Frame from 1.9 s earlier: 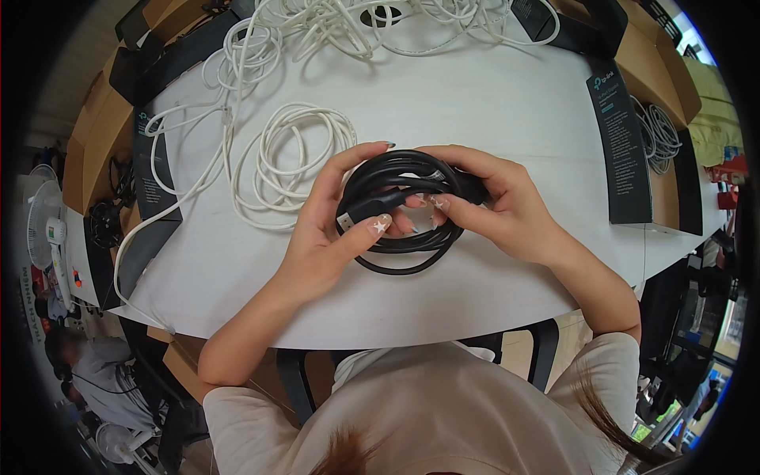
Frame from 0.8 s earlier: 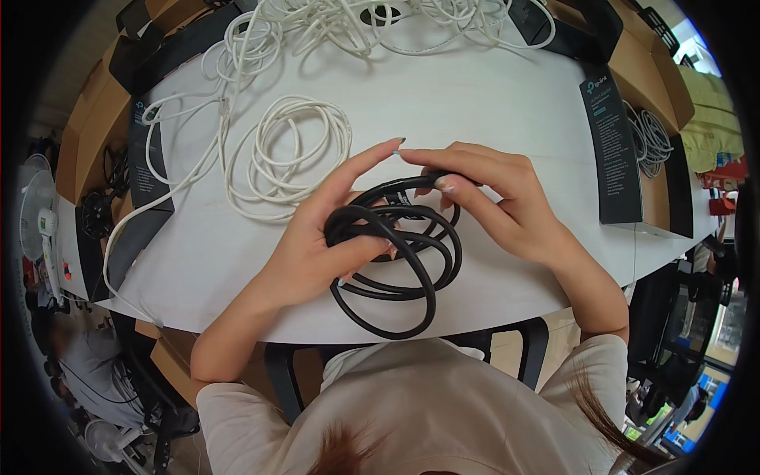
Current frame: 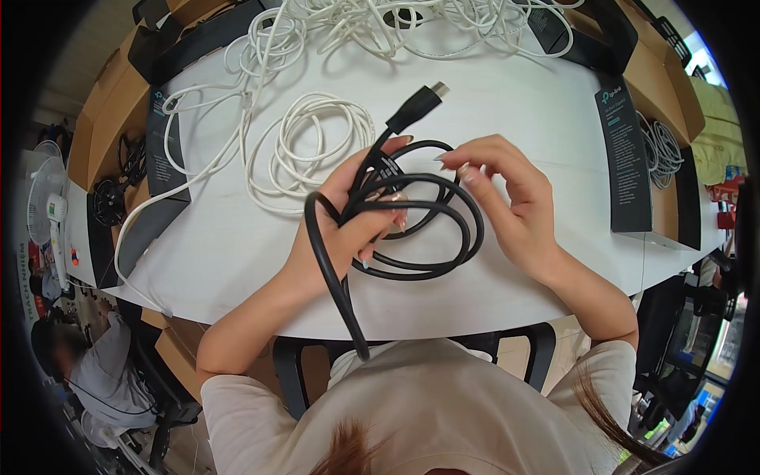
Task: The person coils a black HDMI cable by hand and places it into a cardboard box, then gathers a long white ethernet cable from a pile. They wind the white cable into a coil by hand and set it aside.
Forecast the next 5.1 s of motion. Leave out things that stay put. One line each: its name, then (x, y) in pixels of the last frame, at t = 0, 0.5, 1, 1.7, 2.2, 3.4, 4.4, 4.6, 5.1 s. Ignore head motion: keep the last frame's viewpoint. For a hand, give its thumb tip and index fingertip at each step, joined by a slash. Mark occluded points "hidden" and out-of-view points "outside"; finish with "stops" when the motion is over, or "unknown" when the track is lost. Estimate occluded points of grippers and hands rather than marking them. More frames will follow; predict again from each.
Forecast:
black HDMI cable: (394, 214) (386, 223) (369, 208) (362, 197) (372, 218) (446, 161) (459, 161) (460, 159) (461, 176)
left hand: (391, 214)/(395, 143) (396, 187)/(403, 148) (357, 166)/(382, 151) (342, 157)/(378, 171) (358, 171)/(381, 178) (427, 149)/(430, 140) (443, 197)/(452, 122) (446, 197)/(455, 130) (461, 188)/(462, 146)
right hand: (460, 184)/(450, 164) (459, 183)/(451, 175) (483, 158)/(469, 151) (439, 240)/(439, 113) (433, 242)/(409, 187) (502, 175)/(459, 142) (498, 162)/(533, 151) (501, 156)/(511, 152) (478, 173)/(483, 146)

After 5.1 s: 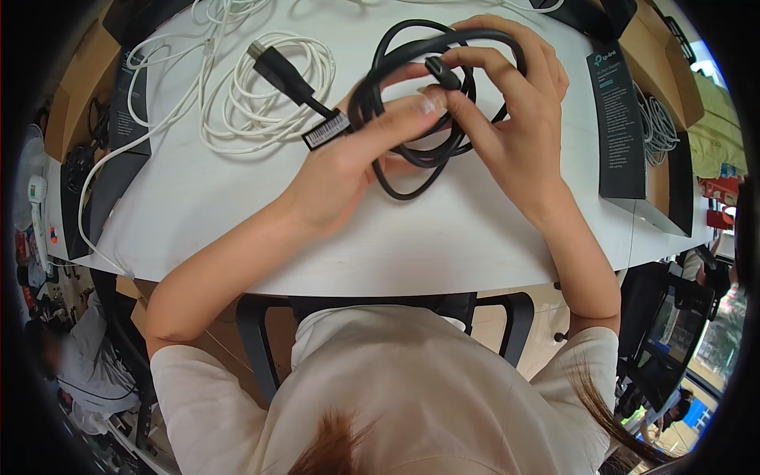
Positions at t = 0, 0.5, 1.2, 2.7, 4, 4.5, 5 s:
black HDMI cable: (422, 101) (430, 114) (413, 99) (390, 59) (405, 40) (383, 37) (421, 23)
left hand: (417, 107)/(426, 72) (403, 55)/(419, 69) (367, 98)/(386, 58) (343, 50)/outside (341, 20)/(383, 34) (254, 16)/(319, 22) outside
right hand: (443, 100)/(448, 67) (391, 217)/(420, 202) (605, 47)/(554, 23) (601, 36)/(571, 32) (430, 113)/(434, 80) (437, 94)/(461, 59) (482, 79)/(482, 41)

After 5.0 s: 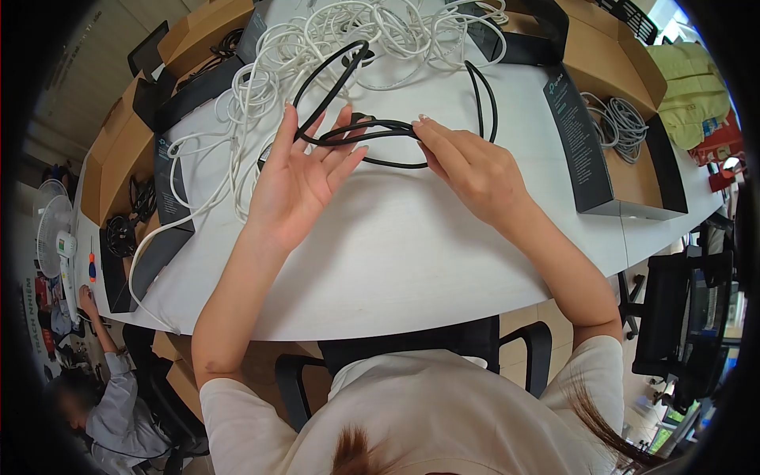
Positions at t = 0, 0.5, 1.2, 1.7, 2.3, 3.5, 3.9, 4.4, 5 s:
black HDMI cable: (382, 125) (359, 114) (369, 136) (355, 187) (356, 214) (400, 210) (407, 184) (404, 163) (366, 176)
left hand: (286, 107)/(334, 112) (251, 93)/(296, 89) (256, 156)/(290, 135) (114, 217)/(127, 189) (203, 156)/(256, 143) (416, 48)/(445, 59) (436, 80)/(463, 65) (273, 33)/(310, 66) (215, 60)/(223, 125)
right hand: (436, 152)/(426, 125) (432, 158)/(423, 136) (550, 69)/(537, 65) (641, 66)/(629, 48) (527, 55)/(505, 40) (480, 117)/(464, 95) (464, 128)/(461, 112) (445, 156)/(445, 90) (441, 182)/(394, 153)

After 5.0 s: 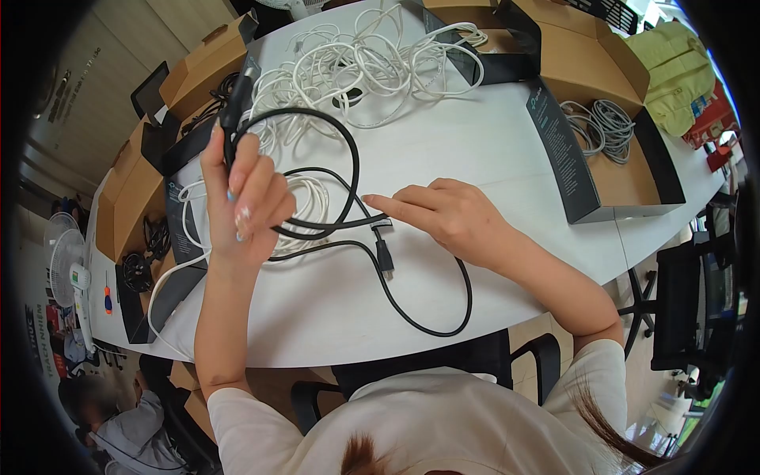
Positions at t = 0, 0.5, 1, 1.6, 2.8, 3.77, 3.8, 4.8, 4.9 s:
black HDMI cable: (350, 220) (361, 229) (372, 258) (386, 230) (363, 224) (325, 214) (328, 215) (310, 192) (309, 186)
left hand: (212, 128)/(226, 187) (232, 172)/(265, 232) (378, 193)/(395, 244) (388, 218)/(403, 263) (385, 234)/(394, 268) (217, 122)/(301, 79) (218, 128)/(305, 90) (325, 226)/(336, 197) (322, 211)/(325, 169)
right hand: (424, 215)/(376, 195) (402, 215)/(391, 193) (422, 200)/(404, 183) (441, 161)/(446, 141) (423, 166)/(398, 179) (395, 299)/(383, 273) (394, 304)/(394, 279) (430, 189)/(407, 186) (423, 208)/(397, 190)

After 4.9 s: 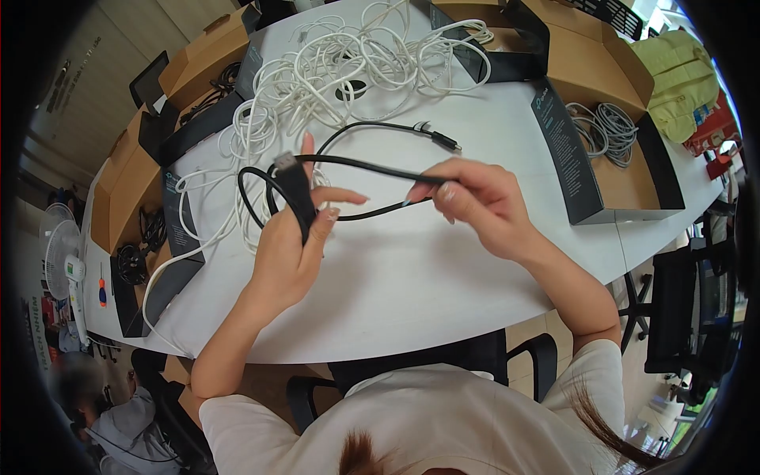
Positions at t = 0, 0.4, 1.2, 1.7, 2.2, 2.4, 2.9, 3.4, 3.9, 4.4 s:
black HDMI cable: (315, 178) (321, 204) (364, 252) (223, 210) (205, 220) (247, 234) (377, 261) (382, 217) (333, 177) (295, 200)
left hand: (328, 205)/(331, 161) (205, 152)/(293, 98) (373, 346)/(391, 304) (155, 174)/(224, 99) (114, 197)/(144, 140) (169, 203)/(180, 234) (343, 262)/(339, 307) (362, 181)/(387, 235) (306, 127)/(318, 146) (234, 171)/(260, 213)
right hand: (434, 204)/(408, 185) (403, 260)/(382, 245) (428, 147)/(444, 151) (311, 207)/(301, 173) (414, 216)/(375, 201) (428, 181)/(410, 166) (397, 145)/(388, 123) (406, 110)/(395, 90) (391, 262)/(372, 253) (364, 270)/(359, 253)

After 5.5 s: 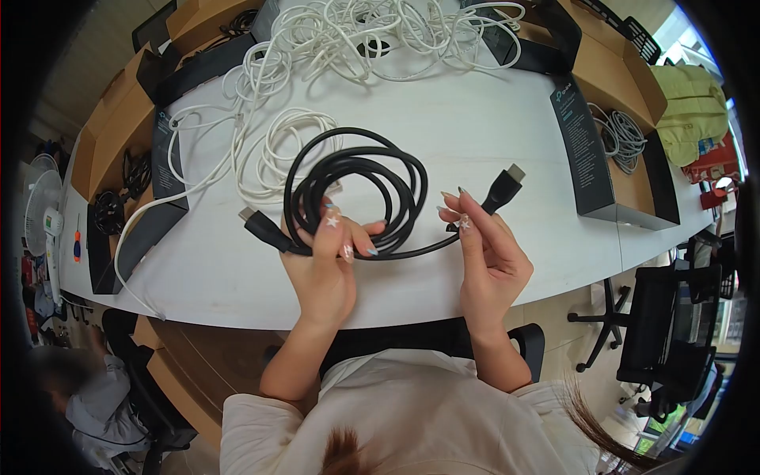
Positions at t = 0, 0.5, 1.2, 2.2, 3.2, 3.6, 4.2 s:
black HDMI cable: (360, 199) (391, 213) (387, 216) (420, 241) (408, 245) stops
left hand: (332, 213)/(331, 195) (356, 209)/(372, 197) (338, 209)/(362, 200) (382, 238)/(395, 241) (412, 235)/(337, 166) (410, 230)/(364, 167) (417, 227)/(386, 156)
right hand: (465, 223)/(466, 190) (514, 216)/(524, 198) (475, 227)/(467, 194) (448, 205)/(474, 164) (456, 224)/(447, 183) (411, 234)/(452, 165) (427, 228)/(436, 177)

